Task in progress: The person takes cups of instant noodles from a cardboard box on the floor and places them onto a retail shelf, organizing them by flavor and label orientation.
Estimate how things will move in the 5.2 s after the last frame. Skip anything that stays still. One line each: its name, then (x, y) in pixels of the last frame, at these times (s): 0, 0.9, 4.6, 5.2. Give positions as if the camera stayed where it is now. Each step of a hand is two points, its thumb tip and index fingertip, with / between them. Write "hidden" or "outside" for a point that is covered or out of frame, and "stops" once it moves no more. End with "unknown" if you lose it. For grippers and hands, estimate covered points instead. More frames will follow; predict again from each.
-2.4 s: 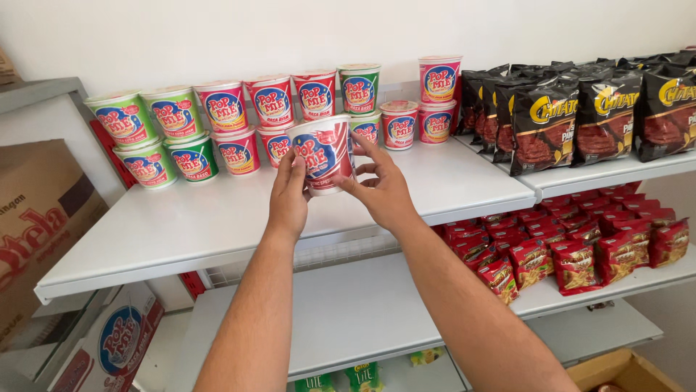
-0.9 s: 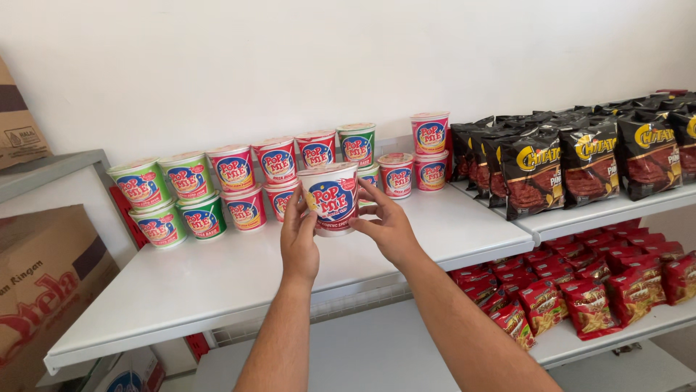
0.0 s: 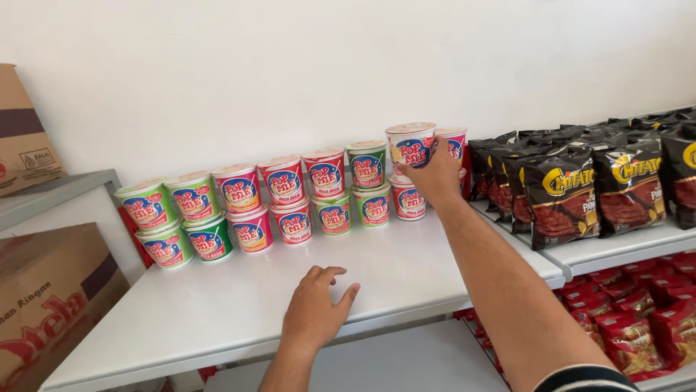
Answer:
left hand: (354, 286)/(346, 273) (351, 289)/(340, 276) outside outside
right hand: (397, 167)/(435, 139) (395, 171)/(424, 158) outside outside

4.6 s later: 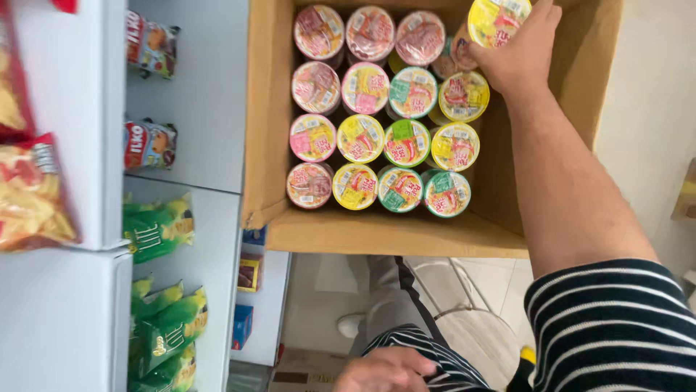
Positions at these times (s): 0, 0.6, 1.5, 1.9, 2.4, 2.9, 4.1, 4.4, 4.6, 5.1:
left hand: outside/(405, 376) outside unknown

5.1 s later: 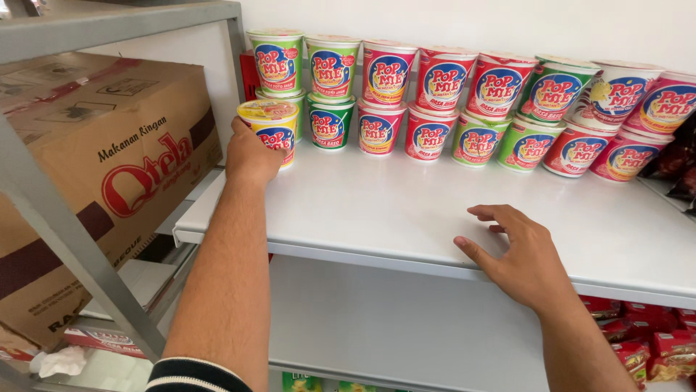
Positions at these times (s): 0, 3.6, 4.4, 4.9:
yellow Pop Mie noodle cup: hidden outside (507, 157) (510, 150)
left hand: (282, 153)/(242, 123) outside (553, 194)/(481, 130) (537, 146)/(488, 125)
right hand: (458, 238)/(472, 212) outside (542, 179)/(574, 121) (516, 193)/(548, 140)

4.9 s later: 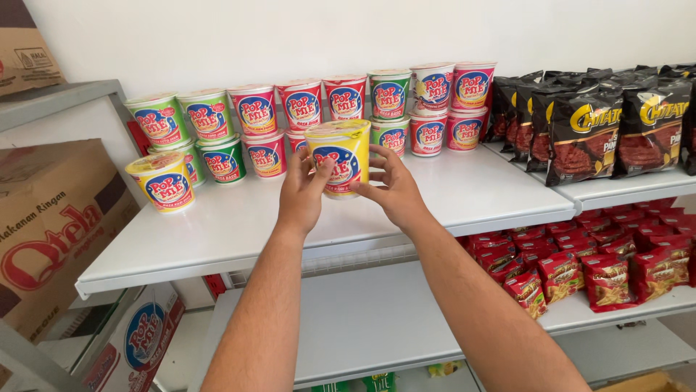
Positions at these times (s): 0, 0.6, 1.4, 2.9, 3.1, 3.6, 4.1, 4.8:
yellow Pop Mie noodle cup: (339, 159) (335, 157) (325, 160) (126, 138) (128, 138) stops
left hand: (336, 155)/(319, 146) (320, 153)/(319, 146) (335, 170)/(295, 149) (130, 145)/(87, 129) (132, 146)/(89, 128) (124, 144)/(69, 134) (283, 267)/(275, 248) outside/(490, 388)
right hand: (350, 188)/(368, 146) (345, 189)/(368, 146) (342, 199)/(354, 150) (316, 236)/(330, 213) (318, 235)/(332, 212) (315, 227)/(330, 207) (369, 250)/(377, 246) outside

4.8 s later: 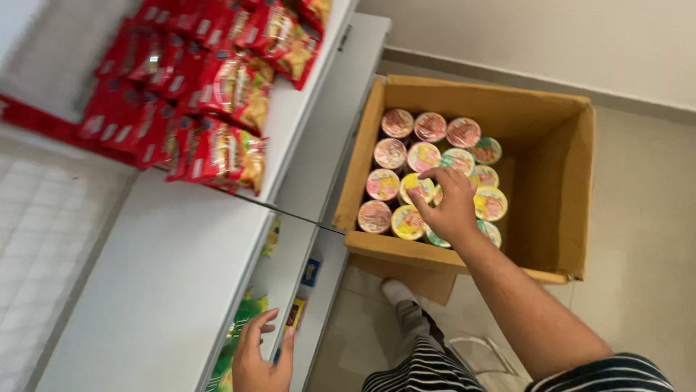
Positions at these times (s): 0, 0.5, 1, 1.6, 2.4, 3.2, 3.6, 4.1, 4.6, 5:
yellow Pop Mie noodle cup: (489, 204) (493, 189) (489, 196) (499, 116) hidden hidden hidden hidden hidden hidden
left hand: (290, 327)/(278, 311) (440, 224)/(435, 206) (470, 230)/(466, 216) (453, 186)/(443, 159) unknown
right hand: (410, 192)/(421, 182) (473, 201)/(499, 180) (476, 212)/(501, 183) (477, 142)/(514, 91) unknown

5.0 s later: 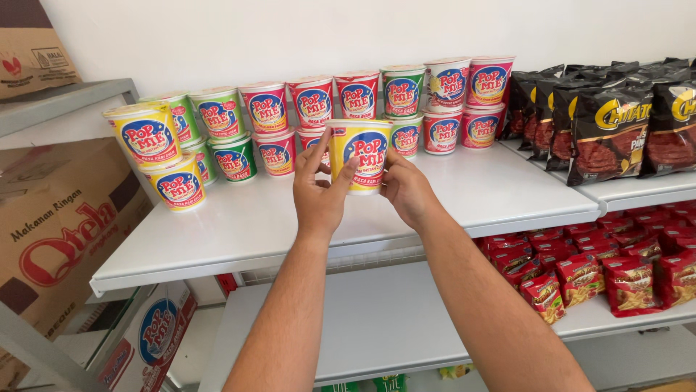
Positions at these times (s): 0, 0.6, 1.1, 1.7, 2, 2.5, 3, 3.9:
yellow Pop Mie noodle cup: (359, 156) (306, 186) (243, 185) (230, 175) (230, 174) (234, 181) (234, 181) hidden
left hand: (354, 158)/(326, 131) (284, 202)/(269, 172) (261, 269)/(255, 258) (253, 270)/(254, 257) (253, 268)/(253, 256) (257, 265)/(255, 252) (382, 371)/(384, 353) outside
right hand: (383, 179)/(367, 142) (300, 215)/(329, 161) (237, 211)/(264, 165) (221, 198)/(248, 162) (221, 197)/(247, 163) (219, 195)/(261, 153) (491, 252)/(505, 235) outside

